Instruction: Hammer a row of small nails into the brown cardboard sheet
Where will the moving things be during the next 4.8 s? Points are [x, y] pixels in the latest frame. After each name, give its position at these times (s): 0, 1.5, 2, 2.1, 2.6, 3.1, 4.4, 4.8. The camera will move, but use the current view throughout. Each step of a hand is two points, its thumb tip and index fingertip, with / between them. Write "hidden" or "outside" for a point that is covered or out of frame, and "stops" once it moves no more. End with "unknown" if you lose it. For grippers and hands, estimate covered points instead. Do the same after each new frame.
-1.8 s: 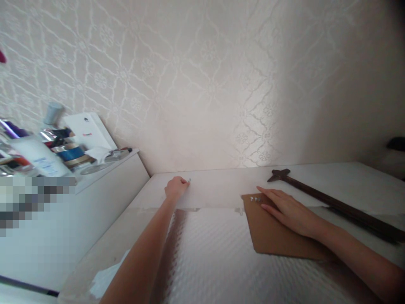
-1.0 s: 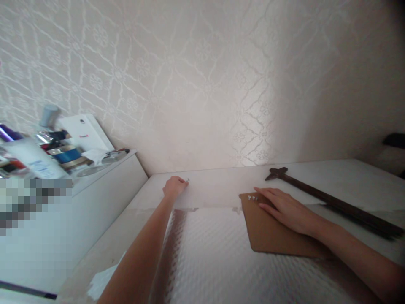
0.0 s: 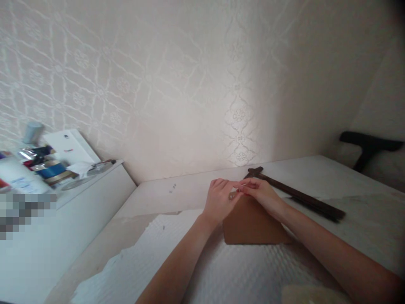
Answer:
dark long-handled hammer: [292, 192] [292, 192] [291, 189] [291, 188] [297, 179] [285, 184] [287, 189] [287, 190]
small silver nail: [239, 188] [238, 196] [238, 196] [238, 195] [238, 196] [237, 196] hidden [238, 197]
left hand: [241, 193]/[240, 190] [237, 197]/[239, 196] stops
right hand: [237, 186]/[236, 187] [257, 180]/[252, 178] [274, 185]/[273, 176] [274, 184]/[273, 177] [278, 172]/[277, 166] [261, 184]/[253, 181] [261, 190]/[249, 186] [261, 189]/[253, 189]

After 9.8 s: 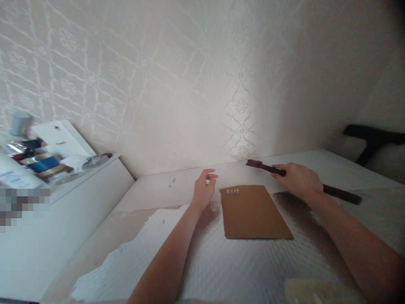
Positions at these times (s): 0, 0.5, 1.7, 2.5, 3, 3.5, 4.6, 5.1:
dark long-handled hammer: [297, 178] [293, 183] [293, 187] stops
small silver nail: hidden hidden [172, 184] [238, 187] [241, 187] [239, 191] stops
left hand: [212, 180]/[215, 172] [164, 184]/[167, 181] [174, 185]/[172, 187] [238, 190]/[240, 191] [240, 194]/[235, 183] [246, 206]/[237, 186] [246, 207]/[237, 190] [243, 199]/[240, 190]
right hand: [273, 173]/[273, 168] [272, 180]/[269, 175] [249, 189]/[244, 185] [241, 187]/[236, 189] [246, 188]/[238, 186] [244, 191]/[237, 193] [246, 192]/[240, 195] [252, 181]/[245, 180]

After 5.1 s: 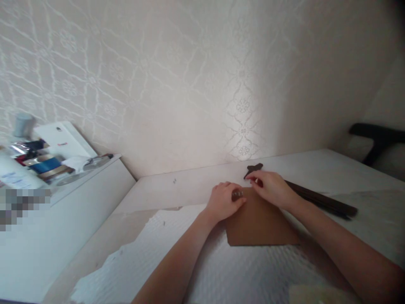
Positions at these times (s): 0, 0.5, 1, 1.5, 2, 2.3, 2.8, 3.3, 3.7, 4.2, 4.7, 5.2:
dark long-handled hammer: [297, 188] [296, 186] [301, 179] [300, 186] [299, 188] stops
left hand: [245, 200]/[242, 191] [243, 195]/[245, 192] [241, 195]/[243, 186] [241, 195]/[239, 186] [241, 195]/[238, 182] stops
right hand: [255, 182]/[246, 181] [276, 179]/[273, 173] [278, 170]/[272, 167] [268, 182]/[264, 187] [266, 180]/[263, 189] [266, 180]/[264, 189] [265, 180]/[263, 189] [265, 179]/[259, 184] [265, 180]/[257, 181] stops

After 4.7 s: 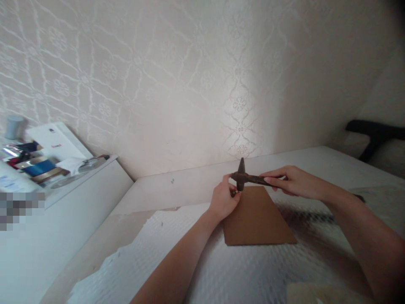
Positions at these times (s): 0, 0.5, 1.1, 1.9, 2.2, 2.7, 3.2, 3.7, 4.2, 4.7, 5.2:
dark long-handled hammer: [292, 184] [294, 185] [292, 183] [292, 183] [293, 186] [293, 186] [292, 186] [301, 176] [302, 182] [298, 188] [298, 188]
left hand: [238, 194]/[236, 178] [238, 195]/[236, 178] [239, 198]/[236, 179] [242, 200]/[237, 180] [242, 201]/[237, 180] [243, 200]/[237, 180] [243, 200]/[237, 181] [217, 182]/[219, 172] [190, 179]/[194, 176] [164, 181]/[164, 179] [173, 183]/[171, 183]
right hand: [262, 180]/[255, 182] [263, 181]/[255, 182] [263, 180]/[255, 181] [263, 181]/[255, 182] [263, 182]/[255, 182] [263, 181]/[255, 182] [262, 182]/[255, 183] [274, 168]/[275, 163] [272, 175]/[277, 173] [256, 178]/[256, 174] [247, 191]/[245, 192]

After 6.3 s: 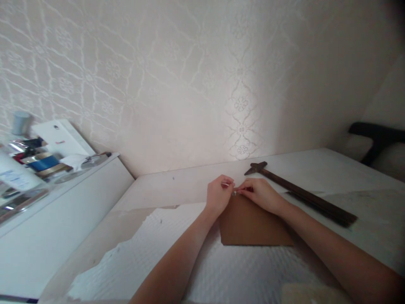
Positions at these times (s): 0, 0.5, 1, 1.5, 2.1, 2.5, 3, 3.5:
dark long-handled hammer: [297, 190] [297, 190] [297, 190] [297, 190] [295, 187] [295, 187] [303, 174] [304, 183]
small silver nail: [234, 187] [237, 188] [245, 191] stops
left hand: [232, 185]/[233, 184] [235, 188]/[237, 187] [243, 193]/[247, 192] [241, 194]/[247, 192] [241, 195]/[246, 194] [240, 195]/[246, 193] [240, 195]/[246, 194] [239, 195]/[241, 190]
right hand: [240, 191]/[237, 194] [239, 190]/[237, 195] [249, 182]/[242, 183] [250, 181]/[244, 183] [270, 177]/[267, 175] [273, 180]/[273, 176] [280, 168]/[279, 168] [270, 182]/[268, 187]

